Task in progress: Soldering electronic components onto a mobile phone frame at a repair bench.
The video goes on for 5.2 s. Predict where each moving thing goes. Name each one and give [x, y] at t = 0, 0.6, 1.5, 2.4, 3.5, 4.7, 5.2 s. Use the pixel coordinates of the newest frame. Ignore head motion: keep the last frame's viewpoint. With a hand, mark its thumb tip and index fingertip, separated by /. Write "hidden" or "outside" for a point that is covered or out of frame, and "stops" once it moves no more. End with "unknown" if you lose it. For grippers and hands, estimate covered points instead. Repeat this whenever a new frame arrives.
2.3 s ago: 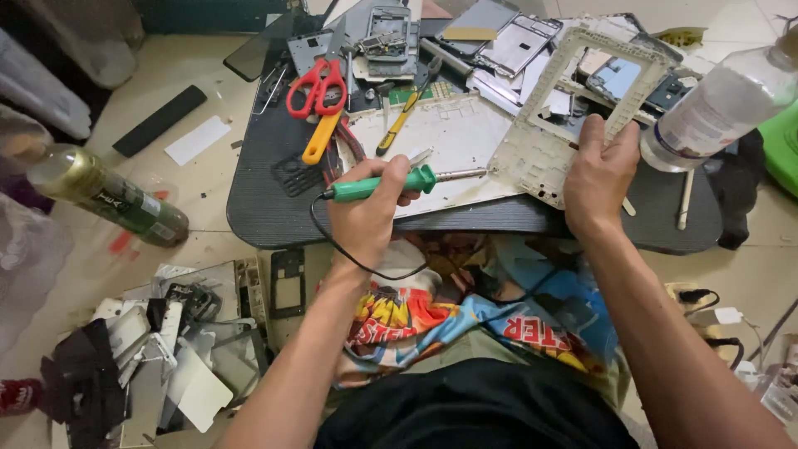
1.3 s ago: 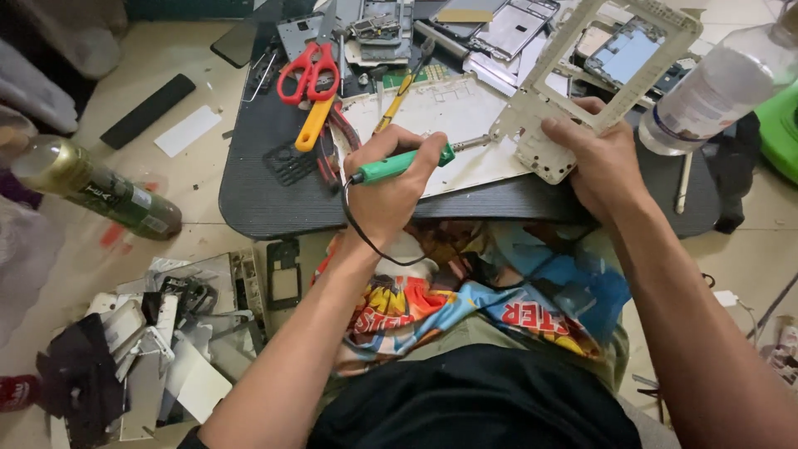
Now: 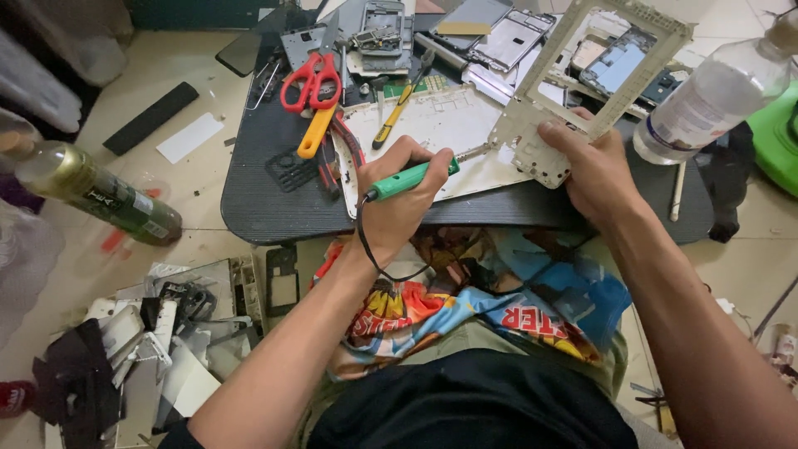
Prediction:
green soldering iron: [421, 173] [408, 161] [406, 165] [408, 156] [411, 164] [407, 153] [400, 153]
white plastic phone frame: [586, 90] [579, 93] [570, 102] [573, 91] [568, 95] [573, 95] [546, 105]
left hand: [448, 143]/[432, 171] [431, 138]/[423, 162] [421, 141]/[418, 164] [416, 134]/[418, 159] [424, 137]/[415, 162] [418, 130]/[413, 155] [407, 131]/[401, 155]
right hand: [541, 119]/[545, 117] [545, 114]/[561, 112] [538, 122]/[577, 108] [534, 123]/[567, 109] [536, 122]/[570, 112] [532, 119]/[574, 108] [541, 119]/[590, 89]

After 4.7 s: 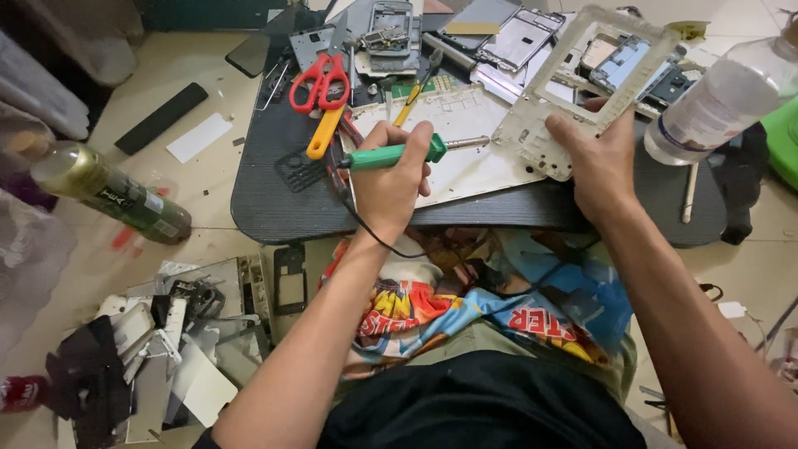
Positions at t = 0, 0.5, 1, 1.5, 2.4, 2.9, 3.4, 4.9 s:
green soldering iron: [414, 151] [407, 151] [401, 146] [427, 185] [425, 177] [422, 171] [429, 175] [435, 177]
white plastic phone frame: [582, 94] [555, 104] [554, 115] [543, 113] [540, 109] [541, 108] [544, 105] [547, 105]
left hand: [426, 128]/[420, 154] [414, 130]/[409, 153] [402, 122]/[404, 149] [432, 155]/[427, 182] [446, 141]/[433, 171] [441, 138]/[428, 169] [442, 139]/[430, 170] [444, 144]/[434, 173]
right hand: [540, 118]/[583, 107] [549, 118]/[600, 88] [512, 150]/[537, 122] [500, 152]/[522, 126] [505, 145]/[517, 121] stops

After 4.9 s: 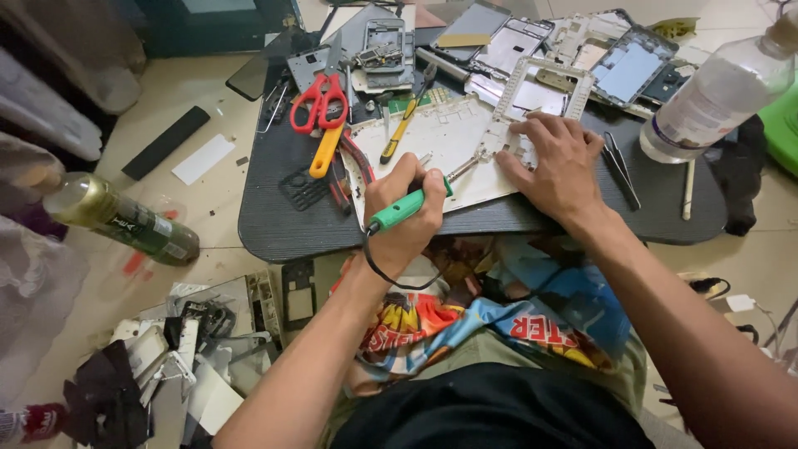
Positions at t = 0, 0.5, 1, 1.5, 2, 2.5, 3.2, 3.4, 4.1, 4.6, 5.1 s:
green soldering iron: [424, 196] [425, 198] [423, 198] [422, 199] [422, 197] [421, 194] [416, 183] [415, 184] [413, 181] [417, 179] [393, 173]
left hand: [431, 163]/[423, 192] [431, 166]/[423, 195] [430, 165]/[422, 195] [432, 165]/[422, 195] [434, 164]/[421, 193] [431, 159]/[423, 188] [424, 149]/[416, 179] [429, 149]/[419, 180] [422, 148]/[414, 177] [424, 148]/[415, 176] [407, 140]/[406, 172]

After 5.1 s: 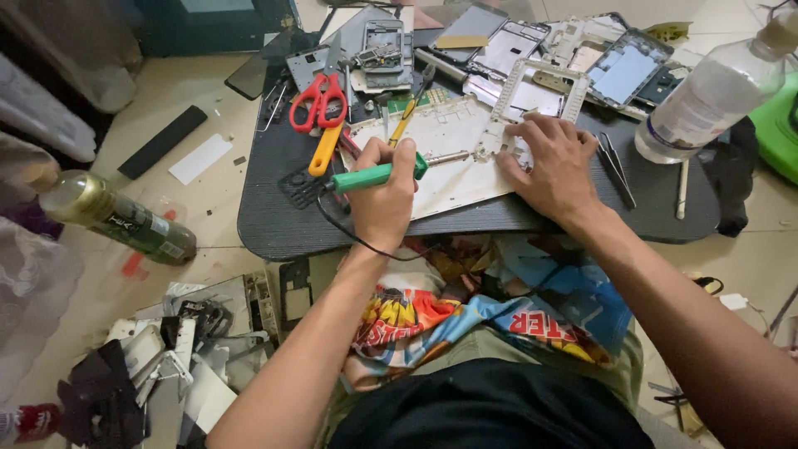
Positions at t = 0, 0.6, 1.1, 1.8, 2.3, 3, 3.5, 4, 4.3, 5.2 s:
green soldering iron: [394, 172] [408, 178] [410, 177] [403, 173] [413, 179] [415, 182] [410, 177] stops
left hand: [408, 140]/[407, 172] [418, 149]/[414, 177] [418, 151]/[416, 177] [411, 143]/[412, 170] [417, 151]/[414, 180] [420, 159]/[414, 183] [418, 152]/[416, 180] [415, 145]/[414, 171] [415, 145]/[414, 173] [421, 147]/[416, 173]

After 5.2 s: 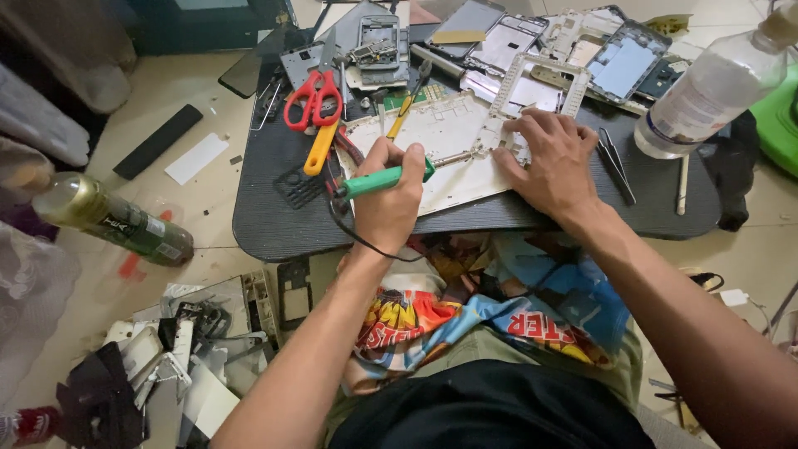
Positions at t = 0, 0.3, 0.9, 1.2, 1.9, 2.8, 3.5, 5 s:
green soldering iron: [404, 173] [400, 173] [405, 177] [406, 178] [409, 179] [414, 187] [403, 173] [406, 178]
left hand: [416, 146]/[411, 172] [413, 146]/[410, 172] [412, 148]/[410, 175] [413, 151]/[409, 178] [415, 155]/[412, 179] [426, 158]/[414, 185] [430, 154]/[408, 163] [417, 155]/[418, 171]

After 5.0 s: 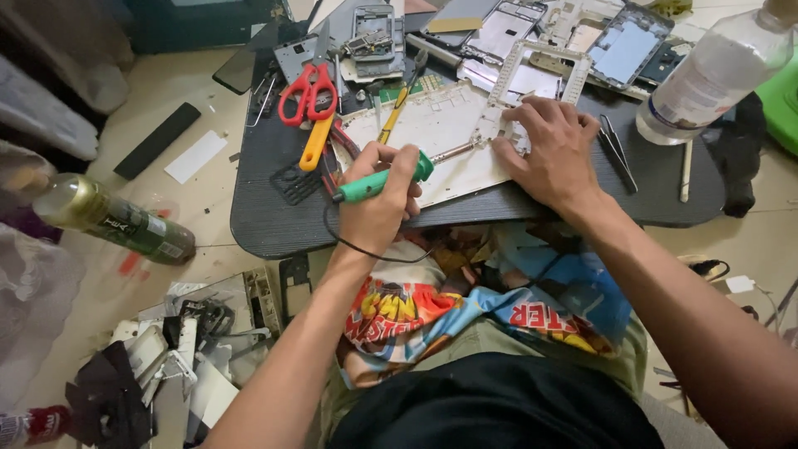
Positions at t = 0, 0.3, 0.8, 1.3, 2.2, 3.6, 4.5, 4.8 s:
green soldering iron: [401, 173] [404, 174] [405, 179] [417, 193] [436, 201] [433, 195] [419, 187] [419, 186]
white plastic phone frame: [531, 99] [531, 98] [532, 98] [532, 100] [534, 102] [545, 88] stops
left hand: [413, 149]/[414, 166] [426, 166]/[418, 153] [414, 158]/[420, 168] [426, 174]/[427, 173] [445, 190]/[442, 181] [438, 175]/[440, 177] [426, 166]/[428, 164] [428, 165]/[427, 163]

